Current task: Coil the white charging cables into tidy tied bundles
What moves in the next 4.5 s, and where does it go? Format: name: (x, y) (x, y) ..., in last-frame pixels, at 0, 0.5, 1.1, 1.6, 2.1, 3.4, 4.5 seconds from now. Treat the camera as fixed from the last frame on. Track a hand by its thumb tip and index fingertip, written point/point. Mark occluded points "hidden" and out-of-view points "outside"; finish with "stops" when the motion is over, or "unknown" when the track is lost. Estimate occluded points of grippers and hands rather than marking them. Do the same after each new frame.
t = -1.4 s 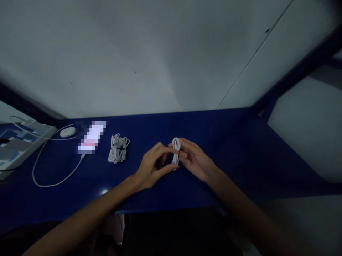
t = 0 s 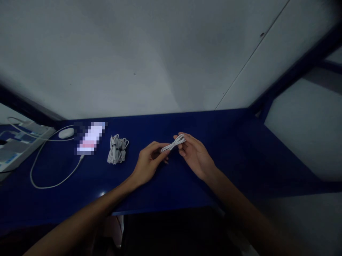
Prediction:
coiled white charging cable: (174, 144) (169, 149) (174, 148) (177, 141) stops
coiled white charging cable: (113, 148) (113, 148) (113, 148) (113, 148) (113, 148) (114, 144) (162, 137)
left hand: (170, 152)/(173, 146) (165, 146)/(164, 139) (174, 155)/(174, 161) (161, 144)/(162, 144) (160, 144)/(162, 144) (116, 144)/(112, 147) (166, 140)/(162, 138)
right hand: (183, 135)/(180, 135) (171, 145)/(171, 149) (173, 145)/(171, 142) (174, 138)/(178, 138) (177, 135)/(180, 135) (176, 135)/(179, 132) (177, 140)/(180, 134)

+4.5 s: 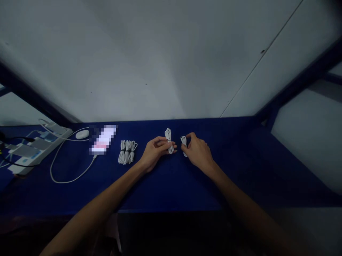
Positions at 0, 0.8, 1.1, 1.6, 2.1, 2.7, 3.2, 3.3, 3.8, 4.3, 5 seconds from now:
coiled white charging cable: (184, 144) (182, 135) stops
left hand: (173, 144)/(170, 142) (173, 150)/(174, 148) (175, 149)/(178, 144) (173, 146)/(175, 143) (175, 147)/(174, 145) (173, 144)/(175, 144) (174, 148)/(175, 143) (174, 148)/(176, 144) (174, 146)/(173, 142) (172, 144)/(172, 143) (175, 147)/(178, 142)
right hand: (183, 144)/(186, 140) (173, 147)/(173, 149) (177, 146)/(176, 147) (175, 148)/(176, 149) (176, 149)/(175, 150) (179, 145)/(174, 146) (174, 144)/(173, 150) (174, 145)/(173, 149) (175, 145)/(174, 148) (176, 146)/(174, 148) (177, 144)/(178, 149)

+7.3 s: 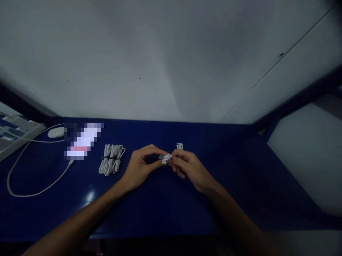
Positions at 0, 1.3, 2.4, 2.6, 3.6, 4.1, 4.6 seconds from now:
coiled white charging cable: (166, 159) (160, 154) (162, 156) (162, 156) (163, 156) (160, 153) (162, 155)
left hand: (169, 161)/(170, 156) (164, 154)/(167, 148) (165, 154)/(169, 152) (165, 154)/(169, 153) (167, 157)/(168, 155) (166, 154)/(165, 151) (168, 157)/(166, 155)
right hand: (169, 157)/(170, 165) (170, 156)/(169, 158) (171, 155)/(169, 157) (172, 153)/(171, 155) (171, 155)/(169, 159) (170, 157)/(167, 154) (169, 156)/(168, 158)

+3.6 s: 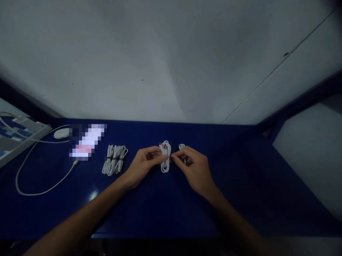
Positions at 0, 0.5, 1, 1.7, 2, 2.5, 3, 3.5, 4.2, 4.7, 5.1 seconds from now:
right hand: (174, 156)/(172, 160) (172, 158)/(169, 154) (172, 157)/(171, 159) (170, 157)/(170, 161) (170, 159)/(170, 162) (172, 159)/(170, 163) (173, 159)/(169, 161) (171, 159)/(170, 160) (171, 160)/(171, 156) (172, 160)/(172, 154) (171, 158)/(175, 151)

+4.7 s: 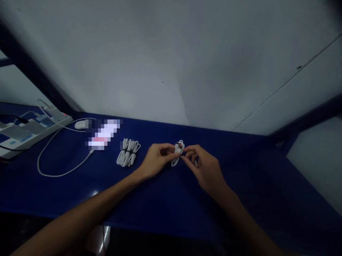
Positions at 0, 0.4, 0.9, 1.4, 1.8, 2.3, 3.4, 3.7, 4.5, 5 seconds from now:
coiled white charging cable: (178, 152) (179, 153) (179, 153) (179, 154) (180, 152) (178, 152) (167, 146) stops
left hand: (181, 154)/(182, 151) (183, 155)/(183, 151) (182, 155)/(182, 152) (183, 155)/(183, 153) (184, 156)/(185, 151) (182, 152)/(182, 149) (180, 146)/(177, 154) (182, 149)/(179, 157) stops
right hand: (183, 157)/(183, 152) (183, 156)/(187, 149) (182, 156)/(186, 149) (184, 156)/(187, 148) (184, 155)/(185, 154) (184, 154)/(183, 154) (182, 156)/(183, 157) (185, 152)/(185, 154) (186, 150)/(184, 153) (187, 150)/(184, 151)

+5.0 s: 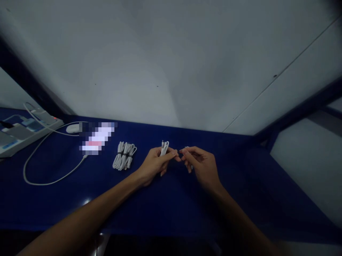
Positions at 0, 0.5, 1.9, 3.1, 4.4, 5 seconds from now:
coiled white charging cable: (164, 149) (165, 150) (157, 150) (164, 150) (166, 151) (166, 154)
left hand: (178, 149)/(178, 159) (178, 150)/(176, 156) (159, 141)/(160, 135) (165, 140)/(167, 131) (166, 140)/(170, 137) (169, 143)/(172, 141)
right hand: (183, 151)/(180, 153) (183, 151)/(183, 151) (178, 145)/(175, 144) (171, 147)/(170, 148) (170, 149)/(170, 146) (170, 150)/(171, 148)

